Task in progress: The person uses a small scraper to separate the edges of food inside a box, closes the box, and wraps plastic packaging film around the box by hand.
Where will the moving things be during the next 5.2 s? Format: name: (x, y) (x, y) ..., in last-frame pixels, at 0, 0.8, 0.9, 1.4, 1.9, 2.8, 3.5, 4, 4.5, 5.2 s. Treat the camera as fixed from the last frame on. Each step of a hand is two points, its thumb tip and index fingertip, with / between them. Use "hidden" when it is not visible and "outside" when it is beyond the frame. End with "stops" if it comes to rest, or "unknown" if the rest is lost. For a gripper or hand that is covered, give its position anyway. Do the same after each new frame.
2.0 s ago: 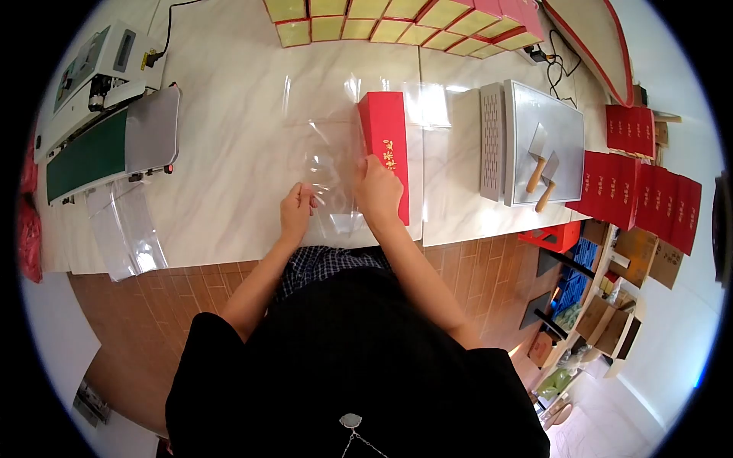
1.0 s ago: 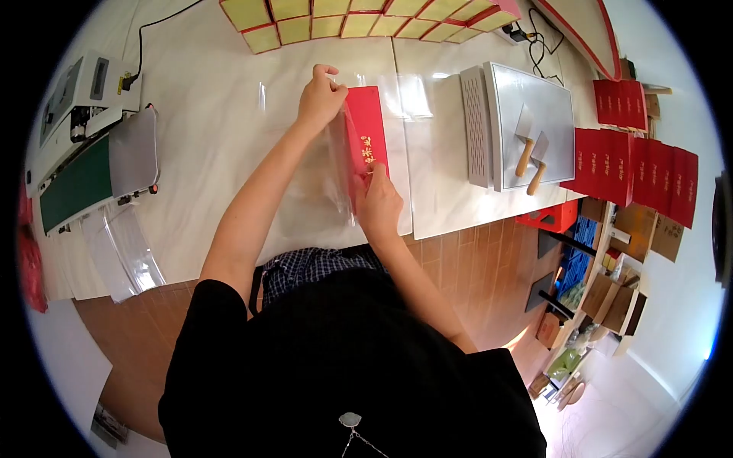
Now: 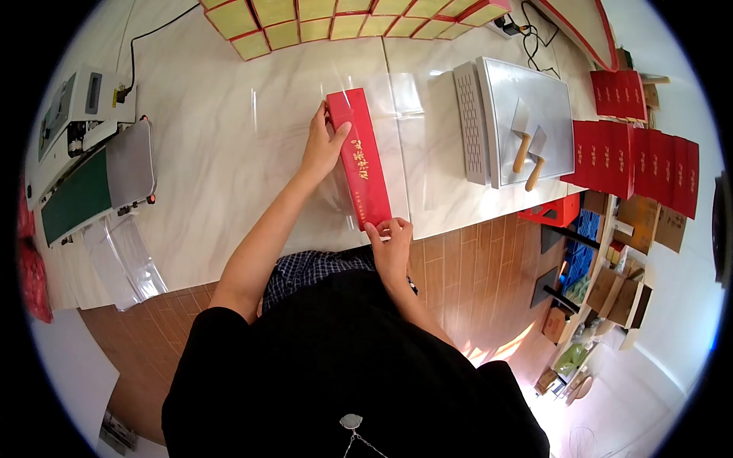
long red box with gold ends: (359, 158) (360, 151) (361, 151) (357, 148) (353, 145) (343, 228) (347, 230) (346, 227) (345, 201) (344, 200)
clear plastic wrapping film sheet: (357, 160) (358, 154) (358, 154) (357, 153) (345, 156) (340, 191) (354, 189) (351, 200) (344, 193) (343, 195)
left hand: (348, 123)/(323, 101) (352, 124)/(332, 104) (354, 124)/(334, 105) (357, 124)/(330, 96) (300, 118)/(319, 120) (297, 155)/(300, 157) (339, 147)/(334, 143) (336, 173)/(342, 169) (330, 187)/(343, 170) (330, 202)/(341, 186)
right hand: (368, 223)/(379, 229) (369, 225)/(377, 232) (369, 225)/(378, 231) (358, 181)/(383, 147) (350, 178)/(355, 142) (355, 249)/(329, 233) (358, 249)/(332, 234) (354, 246)/(332, 227) (352, 215)/(334, 190) (350, 202)/(339, 184)

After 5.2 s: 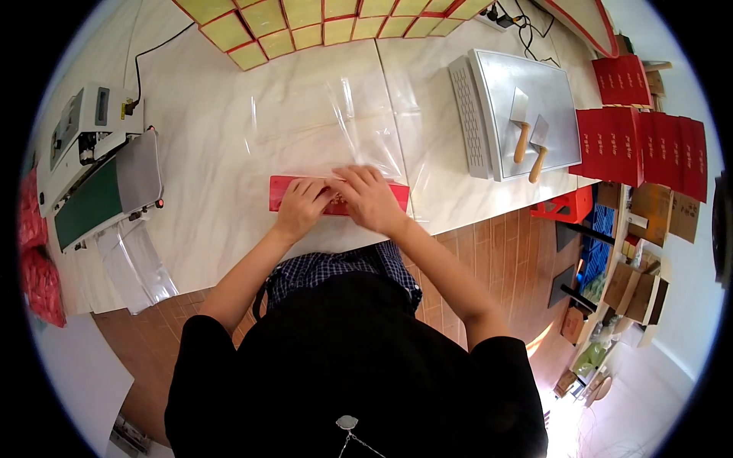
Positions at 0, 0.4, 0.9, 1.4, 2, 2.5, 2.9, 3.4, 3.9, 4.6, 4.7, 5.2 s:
left hand: (327, 200)/(337, 184) (328, 198)/(339, 185) (327, 199)/(341, 187) (325, 208)/(338, 194) (328, 225)/(336, 194) (323, 220)/(317, 213) (324, 220)/(318, 214) (324, 220)/(321, 212) (326, 215)/(321, 207) (325, 207)/(320, 204) (324, 207)/(317, 203) (266, 205)/(257, 202)
right hand: (345, 199)/(333, 181) (401, 167)/(398, 168) (439, 212)/(438, 196) (354, 221)/(356, 190) (411, 229)/(412, 227) (425, 200)/(425, 200) (411, 195)/(409, 198) (420, 199)/(437, 188) (451, 203)/(454, 200) (348, 207)/(351, 195) stops

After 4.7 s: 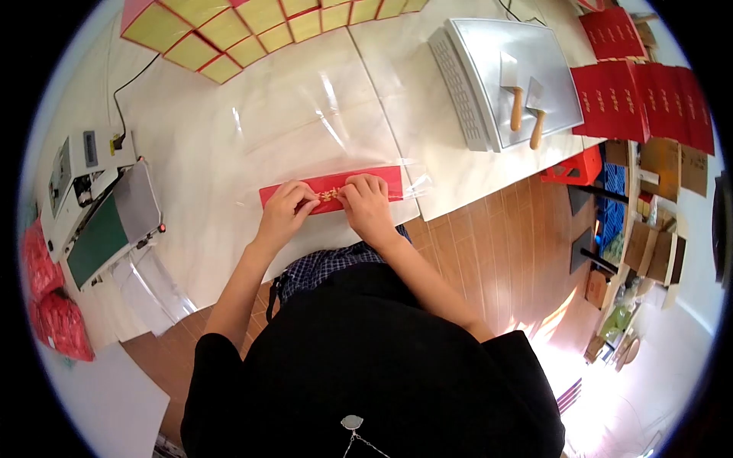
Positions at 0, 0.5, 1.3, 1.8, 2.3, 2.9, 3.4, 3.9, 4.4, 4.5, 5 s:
left hand: (318, 206)/(310, 203) (260, 214)/(251, 212) (274, 214)/(271, 212) (271, 206)/(266, 207) (272, 205)/(265, 207) (272, 203)/(265, 208) (272, 200)/(263, 207) (272, 200)/(262, 207) (268, 200)/(262, 201) (253, 199)/(249, 199) (227, 196)/(247, 199)
right hand: (341, 197)/(344, 192) (340, 197)/(341, 191) (336, 197)/(338, 191) (334, 188)/(336, 181) (337, 187)/(341, 180) (376, 176)/(381, 172) (376, 174)/(382, 172) (381, 164)/(382, 160) (313, 215)/(295, 193) (309, 212)/(291, 190) (310, 210)/(292, 187)

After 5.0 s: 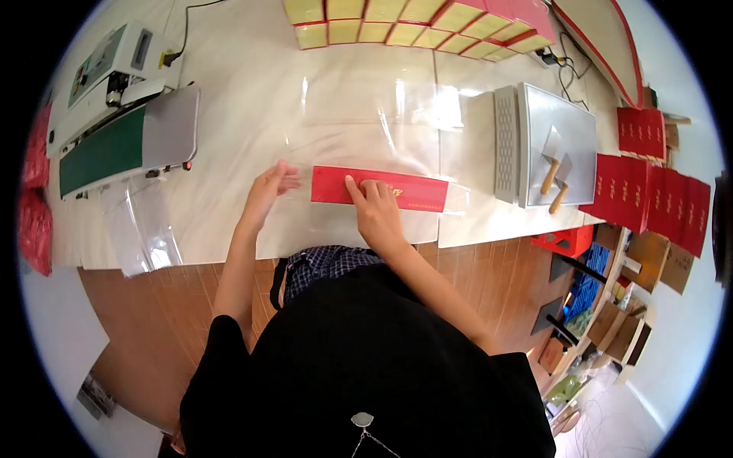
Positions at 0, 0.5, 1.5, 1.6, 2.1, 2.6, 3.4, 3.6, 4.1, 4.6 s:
metal scraper with wooden handle: (553, 159) (553, 159) (553, 159) (553, 159) (553, 159) (548, 153) (415, 186) (423, 181) (400, 222) (426, 222)
left hand: (280, 159)/(295, 170) (307, 176)/(306, 178) (330, 176)/(322, 156) (342, 189)/(340, 167) (346, 180)/(339, 169) stops
right hand: (361, 204)/(353, 177) (359, 205)/(359, 178) (360, 204)/(353, 178) (361, 202)/(354, 177) (515, 153)/(523, 146) (550, 162)/(549, 163) (428, 199)/(429, 189) (435, 193)/(436, 183) (401, 237)/(410, 234) (421, 233)/(430, 240)

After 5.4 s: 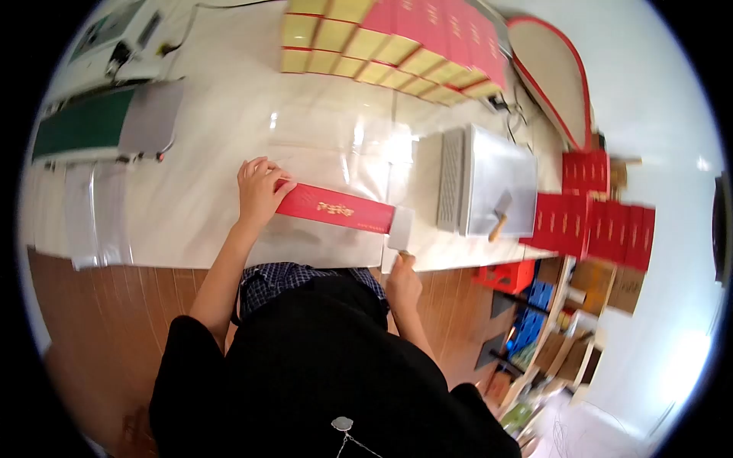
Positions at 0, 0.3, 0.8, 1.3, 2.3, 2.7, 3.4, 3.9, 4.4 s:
long red box with gold ends: (332, 207) (330, 206) (330, 206) (330, 206) (330, 206) (330, 206) (330, 206) (331, 206) (300, 198)
clear plastic wrapping film sheet: (332, 207) (322, 206) (320, 199) (321, 205) (329, 207) (331, 205) (333, 207) (332, 207) (312, 202)
metal scraper with wooden handle: (400, 246) (356, 226) (307, 206) (320, 193) (287, 216) (265, 200) (488, 189) stops
left hand: (291, 185)/(284, 176) (242, 178)/(244, 178) (262, 185)/(262, 196) (261, 183)/(263, 193) (256, 182)/(261, 193) (250, 182)/(261, 191) (227, 191)/(241, 196) (235, 182)/(243, 181) (240, 190)/(277, 179)
right hand: (395, 256)/(402, 260) (366, 243)/(368, 238) (323, 213)/(328, 209) (334, 203)/(338, 201) (286, 230)/(300, 231) (267, 212)/(281, 212) (492, 189)/(484, 199) (311, 218)/(330, 178) (335, 231)/(358, 190)

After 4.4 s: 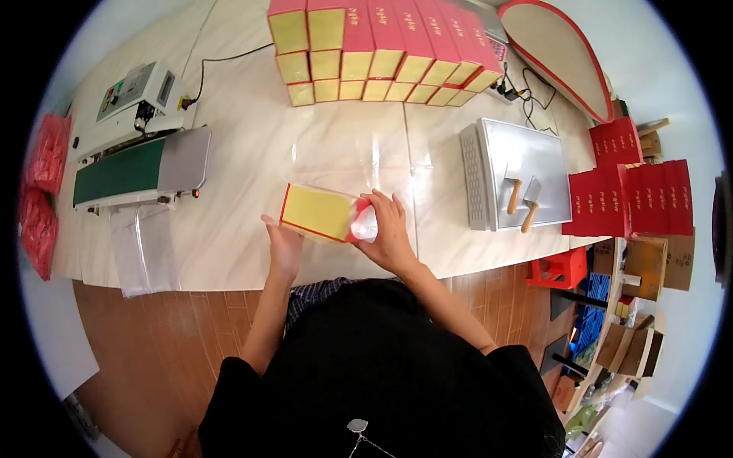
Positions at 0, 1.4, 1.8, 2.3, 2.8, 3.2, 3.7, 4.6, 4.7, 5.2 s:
long red box with gold ends: (325, 215) (353, 204) (347, 205) (356, 202) (358, 202) (356, 202) (356, 208) (357, 211) stops
clear plastic wrapping film sheet: (334, 216) (374, 209) (362, 208) (365, 204) (364, 203) (362, 203) (365, 209) stops
metal scraper with wooden handle: (531, 203) (505, 206) (457, 239) (443, 235) (426, 230) (427, 234) (469, 241) (435, 231) (434, 227) (431, 219)
left hand: (263, 211)/(298, 200) (416, 217)/(405, 221) (383, 211)/(376, 214) (390, 215)/(384, 209) (378, 230)/(372, 224) (383, 217)/(372, 214) (378, 216)/(370, 212) (375, 203)/(372, 200) (373, 201)/(372, 197) (384, 199)/(383, 192)
right hand: (353, 238)/(365, 196) (510, 218)/(508, 214) (473, 250)/(475, 239) (458, 246)/(462, 239) (443, 241)/(444, 231) (443, 250)/(446, 238) (482, 257)/(486, 243) (450, 242)/(451, 231) (448, 238)/(451, 226) (448, 229)/(446, 215)

